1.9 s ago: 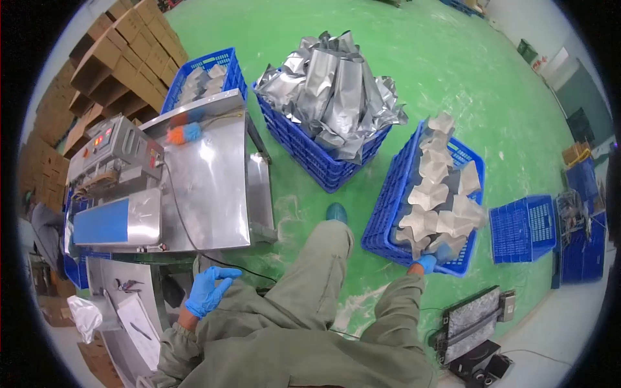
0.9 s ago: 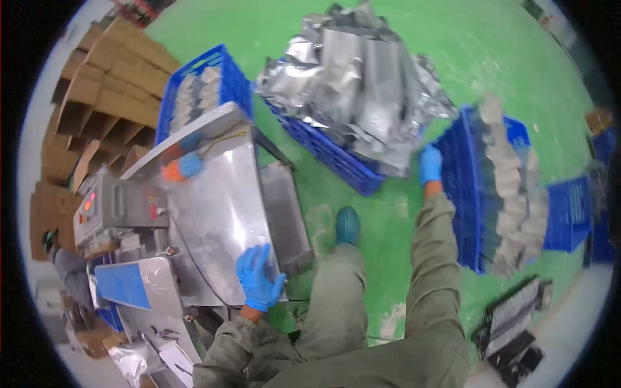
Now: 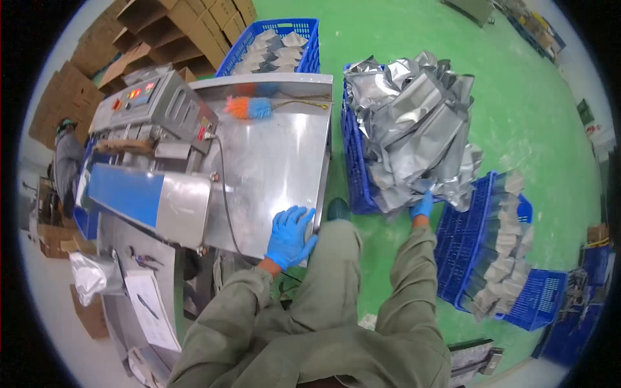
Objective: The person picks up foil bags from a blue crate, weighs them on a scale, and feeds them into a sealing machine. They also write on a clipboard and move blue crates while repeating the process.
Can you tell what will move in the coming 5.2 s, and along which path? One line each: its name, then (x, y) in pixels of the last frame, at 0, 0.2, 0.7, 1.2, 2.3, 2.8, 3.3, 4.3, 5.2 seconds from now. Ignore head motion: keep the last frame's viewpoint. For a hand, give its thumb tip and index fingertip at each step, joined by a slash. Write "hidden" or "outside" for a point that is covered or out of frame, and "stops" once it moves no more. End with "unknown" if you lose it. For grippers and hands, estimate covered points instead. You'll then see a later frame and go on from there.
blue crate heaped with foil bags: (406, 138) (408, 151) (412, 206) (399, 234) (397, 250) stops
silver foil bag: (406, 112) (406, 112) (406, 112) (406, 112) (406, 112) (408, 245) (380, 221) (168, 164) (160, 194)
left hand: (315, 237)/(311, 210) (302, 235)/(310, 216) (250, 281)/(258, 271) (215, 280)/(216, 273) (212, 275)/(213, 270) (201, 274)/(199, 265) (160, 270)/(157, 260) (98, 171)/(104, 172) (137, 158)/(141, 164)
right hand: (428, 187)/(421, 182) (417, 202)/(411, 197) (421, 266)/(415, 262) (420, 309)/(415, 303) (410, 313)/(405, 314) (421, 263)/(417, 269) (291, 272)/(319, 291) (143, 187)/(147, 192) (175, 167)/(179, 179)

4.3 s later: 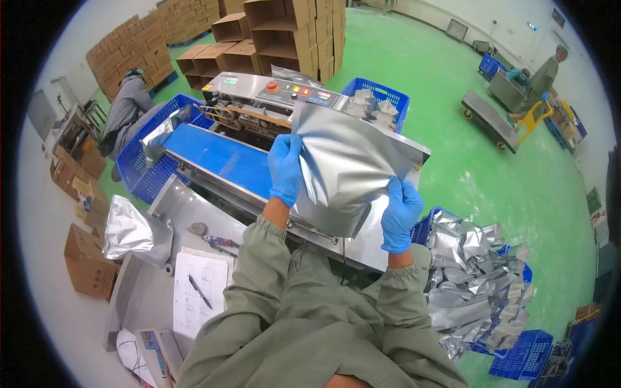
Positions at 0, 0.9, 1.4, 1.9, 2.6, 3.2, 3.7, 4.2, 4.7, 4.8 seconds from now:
silver foil bag: (347, 170) (306, 187) (244, 162) (227, 152) (191, 126) (191, 126) hidden hidden hidden hidden
silver foil bag: (461, 312) (461, 312) (461, 312) (459, 306) (386, 181) (343, 197) (302, 187) (241, 159) (242, 157) (240, 152)
left hand: (298, 136)/(301, 142) (283, 147)/(281, 154) (233, 130)/(229, 129) (268, 132)/(268, 124) (351, 159)/(353, 155) (318, 155)/(314, 166) (283, 143)/(278, 155) (228, 135)/(229, 128) (276, 140)/(278, 137) (288, 150)/(291, 148)
right hand: (394, 180)/(388, 184) (349, 175)/(345, 185) (442, 265)/(441, 264) (472, 311)/(470, 316) (428, 194)/(430, 192) (392, 184)/(389, 191) (347, 170)/(345, 179) (450, 267)/(452, 267) (485, 313)/(486, 311) (488, 311)/(488, 311)

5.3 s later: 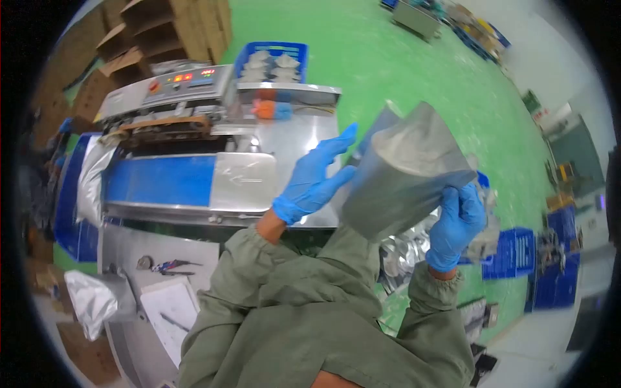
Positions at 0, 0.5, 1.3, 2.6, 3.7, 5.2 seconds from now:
silver foil bag: (403, 175) (223, 138) (238, 174) (155, 165) (155, 165) hidden
silver foil bag: hidden hidden hidden (450, 199) (240, 158) (153, 176)
left hand: (346, 170)/(348, 138) (175, 122)/(188, 122) (206, 140)/(208, 153) (251, 156)/(255, 149) (164, 150)/(173, 149) (177, 163)/(181, 159)
right hand: (446, 188)/(446, 180) (350, 122)/(345, 134) (288, 134)/(289, 143) (455, 200)/(457, 199) (287, 151)/(282, 147) (261, 154)/(260, 160)

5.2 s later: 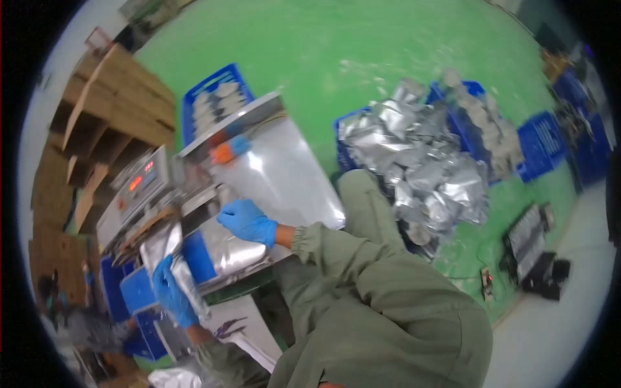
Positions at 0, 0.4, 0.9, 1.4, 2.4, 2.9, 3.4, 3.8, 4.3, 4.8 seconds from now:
silver foil bag: (170, 267) (127, 303) (127, 303) (127, 303) hidden hidden hidden hidden hidden hidden
silver foil bag: hidden (436, 118) (408, 147) (144, 340) (155, 337) (167, 312) (165, 329) (153, 298) (178, 271) (206, 258)
left hand: (166, 267)/(168, 260) (202, 250)/(206, 246) (237, 234)/(240, 223) (188, 271)/(187, 253) (205, 283)/(200, 270) (206, 276)/(205, 265) (213, 285)/(206, 270) (170, 275)/(168, 270) (157, 248)/(165, 244) (188, 233)/(195, 239)
right hand: (224, 215)/(228, 218) (437, 119)/(440, 127) (440, 75)/(436, 81) (203, 210)/(199, 215) (214, 230)/(208, 221) (214, 219)/(211, 214) (226, 220)/(217, 208) (222, 216)/(223, 216) (236, 209)/(240, 217) (249, 203)/(255, 207)

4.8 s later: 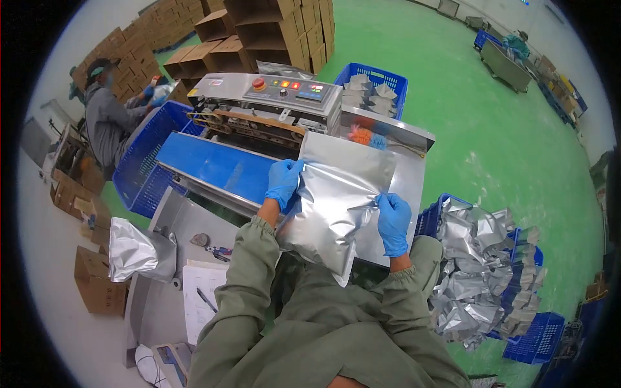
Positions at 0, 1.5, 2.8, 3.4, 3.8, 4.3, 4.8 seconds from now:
silver foil bag: (335, 202) (262, 168) (164, 158) (164, 158) (164, 158) hidden hidden
silver foil bag: hidden hidden (480, 227) (327, 192) (336, 184) (336, 203) (304, 194)
left hand: (301, 164)/(299, 173) (285, 206)/(289, 204) (339, 227)/(347, 216) (292, 172)/(299, 178) (282, 146)/(295, 153) (310, 162)/(309, 173) (276, 150)/(275, 161)
right hand: (383, 196)/(380, 201) (456, 238)/(456, 237) (546, 178)/(536, 198) (382, 193)/(380, 194) (390, 194)/(386, 199) (391, 198)/(387, 205) (350, 181)/(347, 189)

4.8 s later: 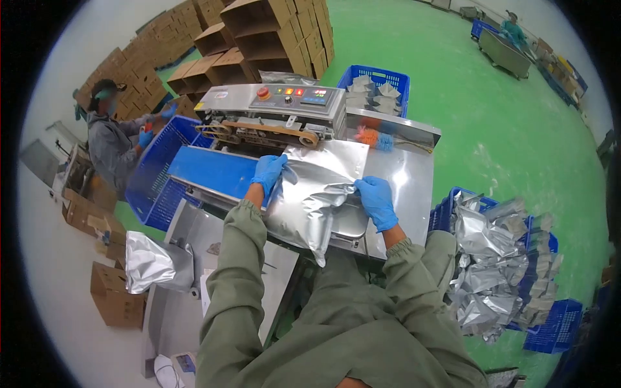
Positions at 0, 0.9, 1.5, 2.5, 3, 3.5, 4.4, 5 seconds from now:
silver foil bag: (315, 197) (270, 177) (212, 168) hidden hidden hidden hidden hidden
silver foil bag: hidden (496, 241) (506, 196) (307, 176) (351, 192) (334, 197) (295, 178) (246, 170)
silver foil bag: hidden hidden hidden hidden hidden hidden (504, 277) (497, 246)
left hand: (285, 156)/(285, 167) (317, 200)/(321, 202) (367, 217)/(371, 212) (283, 155)/(289, 159) (308, 145)/(312, 157) (304, 157)/(301, 168) (315, 201)/(317, 198) (341, 213)/(346, 210)
right hand: (360, 181)/(357, 189) (518, 250)/(516, 258) (519, 179)/(518, 180) (339, 190)/(341, 180) (406, 197)/(402, 201) (380, 183)/(378, 187) (451, 227)/(447, 226) (493, 254)/(495, 257)

